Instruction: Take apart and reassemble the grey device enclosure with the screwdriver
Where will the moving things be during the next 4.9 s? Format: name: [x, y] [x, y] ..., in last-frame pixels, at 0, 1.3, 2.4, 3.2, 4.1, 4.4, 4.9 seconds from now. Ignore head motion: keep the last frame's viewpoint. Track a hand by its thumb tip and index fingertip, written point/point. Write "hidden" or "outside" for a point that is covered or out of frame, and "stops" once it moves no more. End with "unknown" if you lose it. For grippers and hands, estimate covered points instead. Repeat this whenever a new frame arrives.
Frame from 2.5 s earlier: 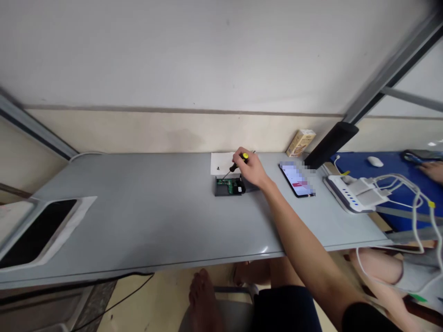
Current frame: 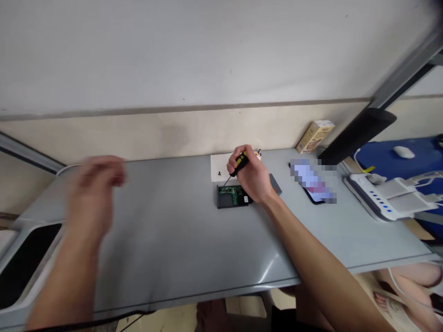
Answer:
left hand: [151, 190]/[170, 186] [219, 190]/[225, 188] stops
right hand: [253, 142]/[239, 158] [249, 145]/[247, 160] [241, 148]/[235, 160] [240, 146]/[238, 157] [240, 149]/[235, 161] [248, 143]/[235, 156] [251, 142]/[235, 149]

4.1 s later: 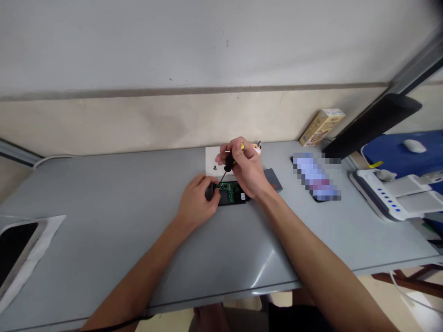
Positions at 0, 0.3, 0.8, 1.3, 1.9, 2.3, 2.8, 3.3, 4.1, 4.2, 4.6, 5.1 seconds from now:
black and yellow screwdriver: [229, 164] [234, 160] [235, 159] [235, 161] [228, 163] [232, 162] [233, 162] [235, 162] [238, 159] [233, 162] [271, 147] [275, 180]
grey vented enclosure cover: [273, 182] [273, 182] [273, 182] [273, 182] [273, 182] [273, 182] [273, 182] [273, 182] [273, 182] [273, 182] [273, 182] [261, 186]
left hand: [217, 189]/[219, 186] [217, 189]/[220, 186] [216, 187]/[220, 186] [214, 185]/[220, 184] [214, 186]/[220, 185] [214, 186]/[220, 186] [214, 186]/[220, 186] [214, 186]/[220, 186] [213, 187]/[220, 186] [213, 188]/[220, 186] [219, 198]/[221, 181] [219, 207]/[217, 179]
right hand: [236, 141]/[231, 156] [246, 134]/[231, 150] [249, 133]/[231, 142] [245, 135]/[233, 148] [235, 141]/[230, 150] [244, 135]/[228, 145] [245, 135]/[231, 147] [246, 137]/[239, 146] [233, 143]/[238, 150] [236, 142]/[230, 146] [256, 154]/[249, 146] [268, 196]/[255, 178]

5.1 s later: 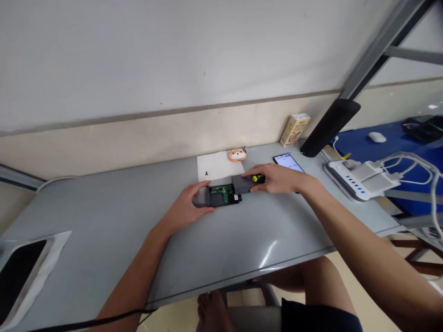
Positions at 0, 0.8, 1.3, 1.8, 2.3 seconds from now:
black and yellow screwdriver: [257, 178] [251, 153] [231, 165] stops
grey vented enclosure cover: [245, 184] [225, 191] [225, 191] [222, 184] [221, 180]
left hand: [213, 207]/[209, 183] [216, 209]/[212, 182] [214, 202]/[212, 189] [206, 183]/[212, 192] [205, 182]/[208, 179]
right hand: [252, 192]/[241, 178] [264, 136]/[247, 140] [234, 159]/[232, 163] stops

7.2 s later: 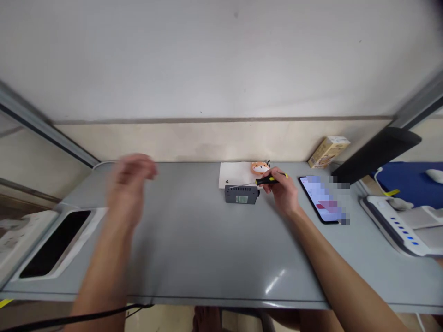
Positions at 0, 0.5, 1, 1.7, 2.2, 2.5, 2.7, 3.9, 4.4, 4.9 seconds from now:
black and yellow screwdriver: [264, 181] [262, 183] [266, 180] [254, 179] [288, 178] [286, 179] [286, 179] [261, 175] [251, 180] [261, 176]
grey enclosure base with green circuit board: [242, 196] [242, 197] [244, 197] [242, 199] [249, 198] [249, 197] [249, 198] [251, 199] [241, 199] [244, 197]
grey vented enclosure cover: [242, 189] [242, 191] [244, 190] [242, 192] [250, 193] [251, 192] [250, 193] [252, 194] [242, 193] [245, 190]
left hand: [175, 172]/[179, 168] [229, 197]/[229, 188] [230, 198]/[232, 195] [227, 201]/[229, 197] [247, 197]/[251, 198] [247, 198]/[251, 198] [246, 198]/[252, 196] [242, 197]/[251, 196] [221, 192]/[226, 184] [234, 193]/[233, 190]
right hand: [272, 172]/[267, 178] [270, 175]/[266, 180] [275, 171]/[270, 177] [261, 173]/[256, 177] [298, 167]/[296, 173] [296, 168]/[295, 175] [296, 168]/[294, 175] [268, 169]/[264, 174] [257, 176]/[253, 178] [270, 168]/[264, 174]

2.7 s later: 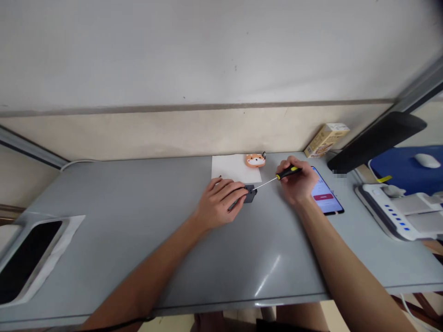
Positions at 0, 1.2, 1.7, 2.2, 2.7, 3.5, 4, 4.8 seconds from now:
black and yellow screwdriver: [283, 173] [257, 170] [246, 176] [256, 171] [260, 170] [265, 171] [261, 175] [259, 179]
grey vented enclosure cover: [246, 191] [248, 192] [237, 191] [240, 188] [239, 195] [241, 198] [238, 193] [237, 195]
left hand: [242, 196]/[248, 194] [237, 196]/[247, 193] [214, 191]/[219, 182] [228, 191]/[227, 187] [227, 189]/[228, 188] [228, 196]/[229, 192] [214, 181]/[224, 182] [213, 191]/[224, 188]
right hand: [294, 161]/[292, 168] [264, 164]/[260, 168] [252, 172]/[248, 173] [266, 162]/[259, 168] [270, 160]/[263, 167] [276, 161]/[271, 167] [274, 164]/[268, 170] [271, 171]/[266, 175]

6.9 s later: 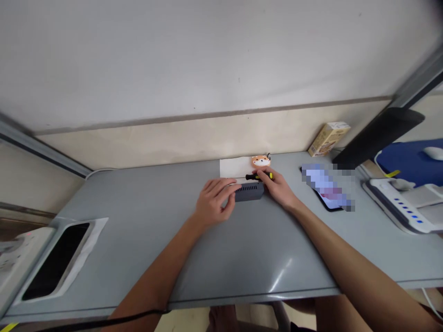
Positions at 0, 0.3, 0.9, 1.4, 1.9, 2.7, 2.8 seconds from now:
black and yellow screwdriver: [253, 177] [265, 169] [281, 172] stops
left hand: [230, 195]/[240, 189] [228, 196]/[237, 192] [241, 196]/[249, 188] [241, 196]/[253, 185] stops
right hand: [259, 171]/[254, 175] [276, 161]/[268, 167] [292, 159]/[290, 166] [293, 158]/[291, 166] stops

